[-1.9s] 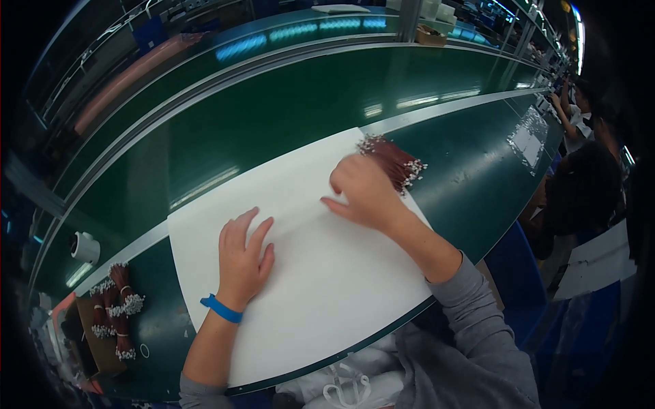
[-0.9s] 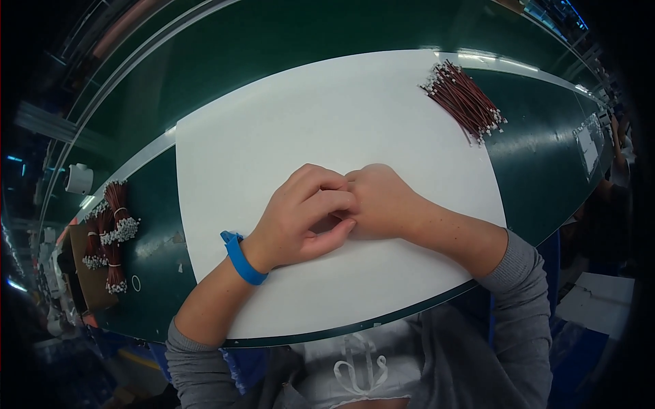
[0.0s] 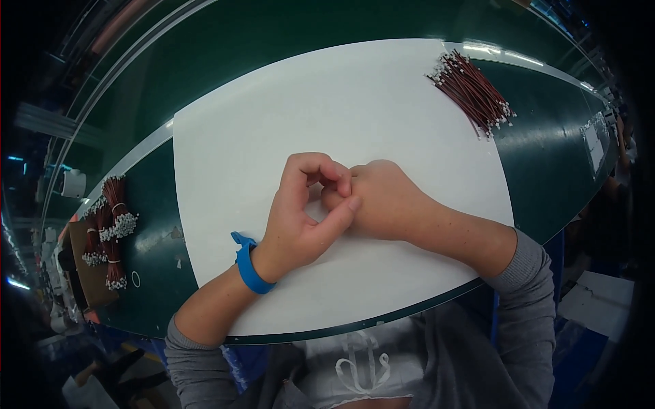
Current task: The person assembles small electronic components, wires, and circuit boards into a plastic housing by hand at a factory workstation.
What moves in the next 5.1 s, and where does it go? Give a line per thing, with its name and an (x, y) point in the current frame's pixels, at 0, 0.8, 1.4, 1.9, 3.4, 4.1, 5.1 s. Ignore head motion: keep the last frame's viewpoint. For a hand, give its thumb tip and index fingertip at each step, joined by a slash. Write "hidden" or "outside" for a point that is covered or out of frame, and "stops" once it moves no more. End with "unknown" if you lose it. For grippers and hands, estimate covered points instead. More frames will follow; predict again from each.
left hand: (356, 211)/(341, 181) (344, 195)/(331, 165) (350, 199)/(340, 170) (350, 197)/(352, 166) (334, 197)/(344, 150) (362, 249)/(371, 204) (380, 268)/(393, 233)
right hand: (337, 210)/(348, 212) (341, 210)/(346, 214) (337, 210)/(340, 211) (336, 210)/(341, 210) (308, 315)/(297, 302) (346, 161)/(372, 186) (371, 194)/(398, 204)

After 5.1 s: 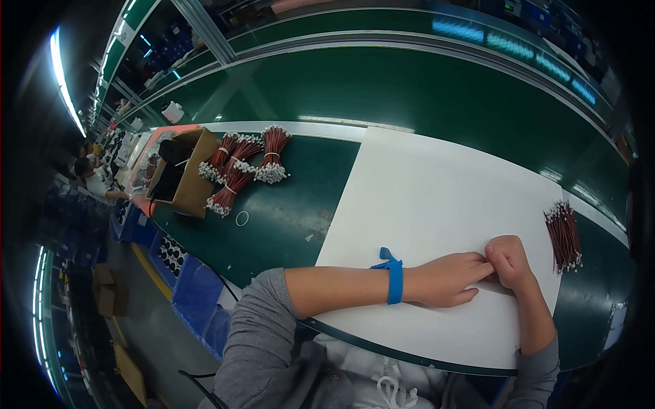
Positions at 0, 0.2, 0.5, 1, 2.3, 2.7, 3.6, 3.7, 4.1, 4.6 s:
left hand: (471, 294)/(487, 277) (486, 286)/(501, 269) (484, 270)/(499, 249) stops
right hand: (487, 250)/(494, 264) (498, 248)/(500, 261) (489, 230)/(492, 242) (489, 232)/(490, 247) stops

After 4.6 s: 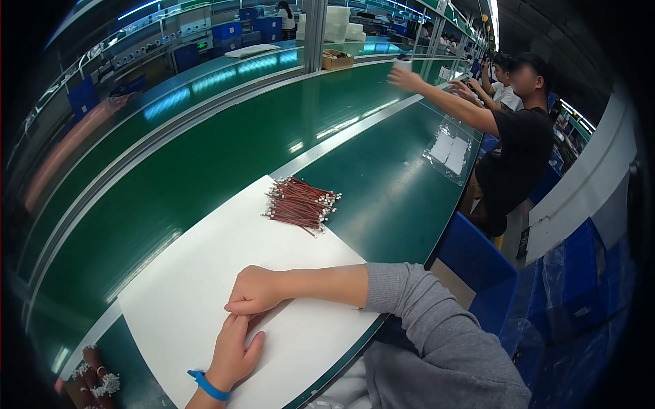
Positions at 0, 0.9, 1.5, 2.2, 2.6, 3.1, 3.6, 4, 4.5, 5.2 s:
loose bunch of red wires with white connectors: (302, 204) (302, 204) (302, 204) (296, 206) (302, 197) (306, 187) (309, 164) (309, 156) (302, 164) (304, 170)
left hand: (261, 335)/(255, 309) (260, 338)/(254, 305) (259, 338)/(255, 306) (261, 338)/(266, 315) (263, 335)/(269, 316) (262, 337)/(269, 318) (261, 338)/(267, 319) (262, 337)/(268, 319) (256, 343)/(263, 321) (263, 340)/(266, 314)
right hand: (229, 309)/(249, 308) (230, 309)/(248, 310) (229, 308)/(248, 308) (296, 234)/(282, 176) (301, 218)/(287, 168) (303, 197)/(293, 171) (298, 171)/(305, 142) (297, 159)/(305, 136) (286, 170)/(301, 129) (290, 174)/(298, 139)

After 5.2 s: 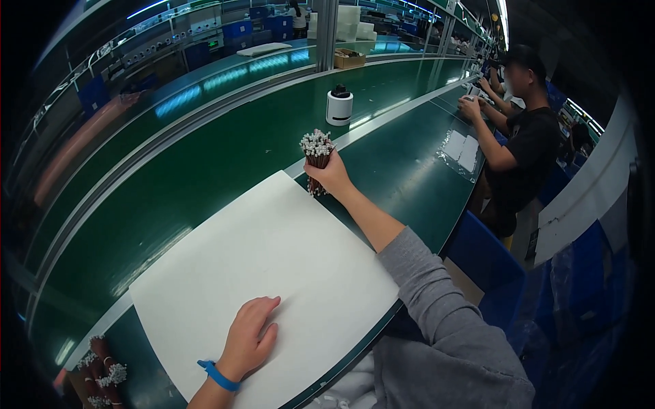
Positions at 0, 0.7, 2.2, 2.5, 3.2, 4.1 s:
loose bunch of red wires with white connectors: (317, 164) (307, 168) (305, 173) (299, 174) (309, 170) (306, 175)
right hand: (303, 168)/(312, 134) (297, 174)/(307, 134) (293, 178)/(295, 169) (293, 187)/(294, 174) (300, 182)/(303, 174) (301, 183)/(300, 171)

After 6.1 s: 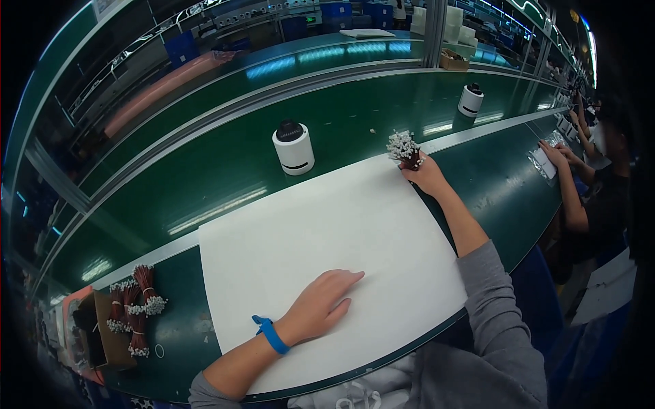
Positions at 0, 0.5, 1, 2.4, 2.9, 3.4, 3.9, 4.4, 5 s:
loose bunch of red wires with white connectors: (409, 158) (433, 149) (432, 151) (433, 152) (434, 147) (422, 152) (417, 151) (410, 153) (444, 144)
right hand: (402, 171)/(402, 161) (415, 152)/(418, 148) (423, 151)/(424, 145) (426, 147)/(426, 145) (415, 150)/(418, 145) (405, 155)/(410, 150) (404, 159)/(406, 157) (402, 165)/(407, 158) (423, 147)/(425, 145)

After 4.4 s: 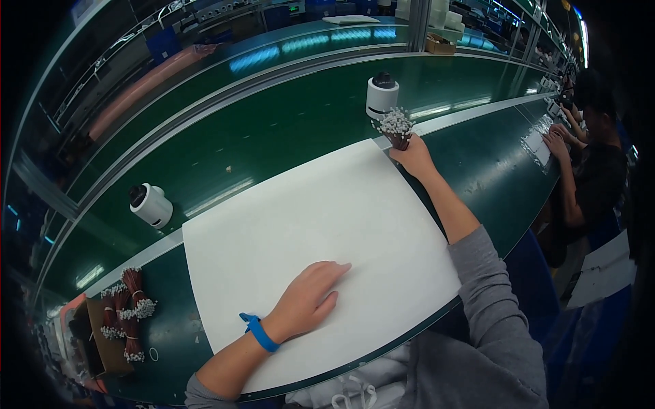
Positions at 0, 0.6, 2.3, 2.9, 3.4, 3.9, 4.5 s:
loose bunch of red wires with white connectors: (399, 138) (435, 128) (449, 129) (439, 127) (429, 127) (431, 126) (428, 166)
right hand: (391, 150)/(396, 143) (412, 131)/(415, 129) (434, 130)/(432, 134) (422, 132)/(422, 136) (414, 138)/(416, 140) (419, 136)/(419, 138) (438, 177)/(439, 176)

